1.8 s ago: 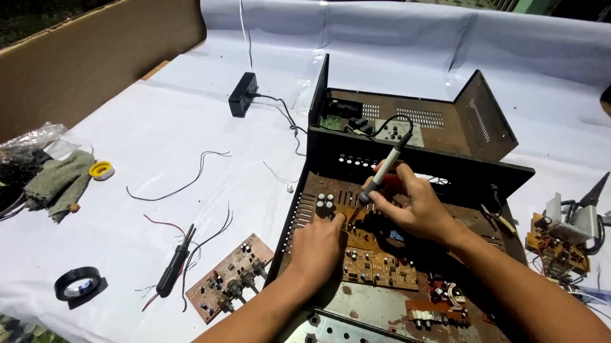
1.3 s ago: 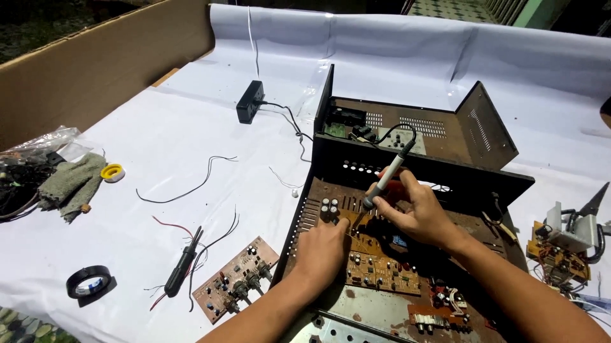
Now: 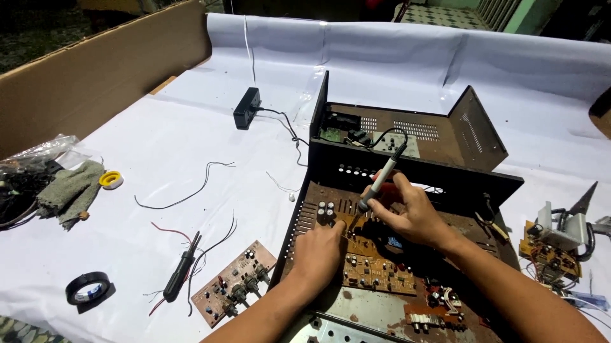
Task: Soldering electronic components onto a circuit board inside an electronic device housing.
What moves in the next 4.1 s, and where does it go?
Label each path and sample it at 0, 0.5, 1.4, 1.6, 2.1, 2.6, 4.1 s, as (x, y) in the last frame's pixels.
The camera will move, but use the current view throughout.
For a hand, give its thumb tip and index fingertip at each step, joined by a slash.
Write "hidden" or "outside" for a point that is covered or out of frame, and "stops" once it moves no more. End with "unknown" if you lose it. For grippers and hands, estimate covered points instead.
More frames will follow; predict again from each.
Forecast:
white and grey soldering iron: (376, 187) (380, 186) (381, 183) (382, 183) (384, 188) (382, 185) (401, 178)
right hand: (369, 205)/(371, 183) (372, 207)/(372, 191) (369, 205)/(373, 194) (373, 203)/(374, 194) (367, 203)/(378, 188) (368, 201)/(375, 183) (390, 192)/(398, 172)

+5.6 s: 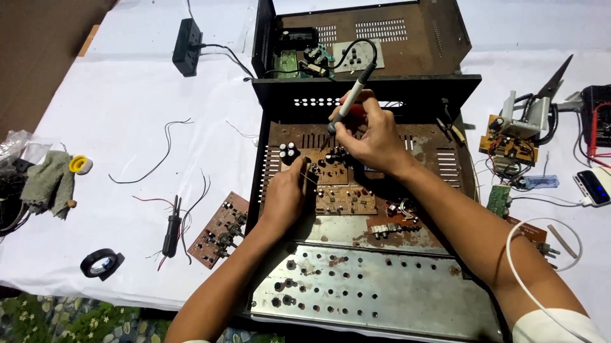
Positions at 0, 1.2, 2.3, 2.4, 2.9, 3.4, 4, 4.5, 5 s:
thin yellow wire: (310, 179) (309, 172) (302, 207) (329, 223) (329, 223) (329, 223) (331, 222) (293, 199) (293, 191)
left hand: (309, 172)/(306, 173) (296, 173)/(302, 170) (301, 183)/(298, 188) (298, 188)/(293, 193) (315, 245)/(325, 226) (316, 230)/(316, 238) (334, 232)/(338, 234) (279, 189)/(286, 194) (291, 188)/(289, 190)

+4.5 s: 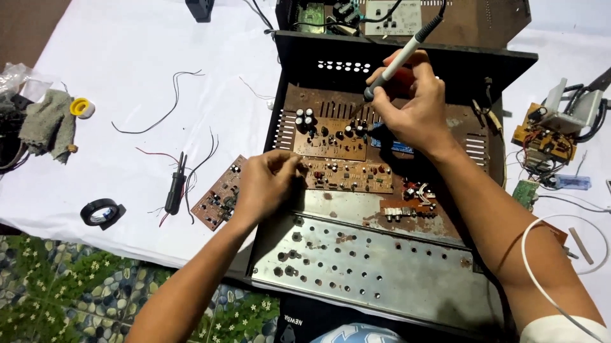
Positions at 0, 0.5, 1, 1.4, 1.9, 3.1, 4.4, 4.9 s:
thin yellow wire: (311, 171) (310, 163) (288, 165) (273, 164) (283, 150) (301, 141) hidden (312, 138)
left hand: (295, 159)/(302, 164) (307, 159)/(304, 160) (292, 143)/(289, 145) (284, 133)/(282, 133) (293, 111)/(292, 112) (320, 111)/(321, 121) (327, 113)/(323, 120) (325, 114)/(300, 128)

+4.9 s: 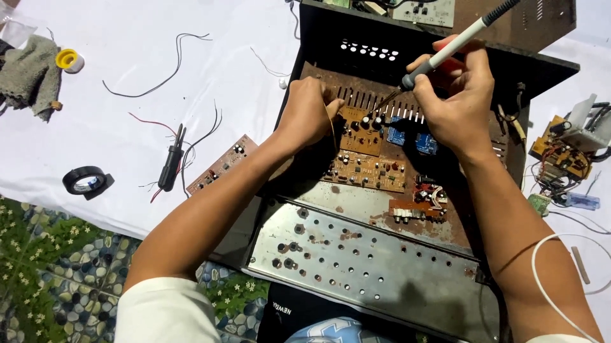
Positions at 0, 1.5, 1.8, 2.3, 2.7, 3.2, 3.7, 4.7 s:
thin yellow wire: (331, 125) (325, 117) (328, 124) (339, 116) (337, 111) (345, 108) (349, 103) hidden
left hand: (344, 100)/(318, 113) (336, 122)/(324, 139) (338, 111)/(327, 128) (349, 108)/(340, 119) (346, 107)/(339, 122) (348, 109)/(343, 120) (340, 109)/(331, 121) (347, 106)/(335, 118)

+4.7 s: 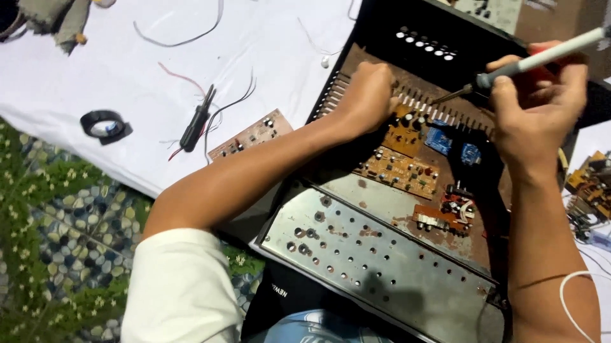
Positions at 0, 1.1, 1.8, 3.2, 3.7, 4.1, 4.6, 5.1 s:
white and grey soldering iron: (520, 67) (512, 71) (424, 22) (321, 20) (310, 15) (276, 13) (274, 14) (286, 19)
left hand: (395, 98)/(383, 109) (405, 131)/(375, 121) (462, 51)/(430, 27) (302, 1)/(310, 17) (290, 0)/(302, 11) outside/(262, 20) outside/(258, 22) (266, 5)/(272, 25)
right hand: (500, 74)/(531, 53) (494, 80)/(523, 60) (433, 59)/(431, 20) (386, 116)/(388, 127) (389, 110)/(404, 123) (391, 103)/(397, 111) (384, 94)/(383, 97) (390, 96)/(388, 106)

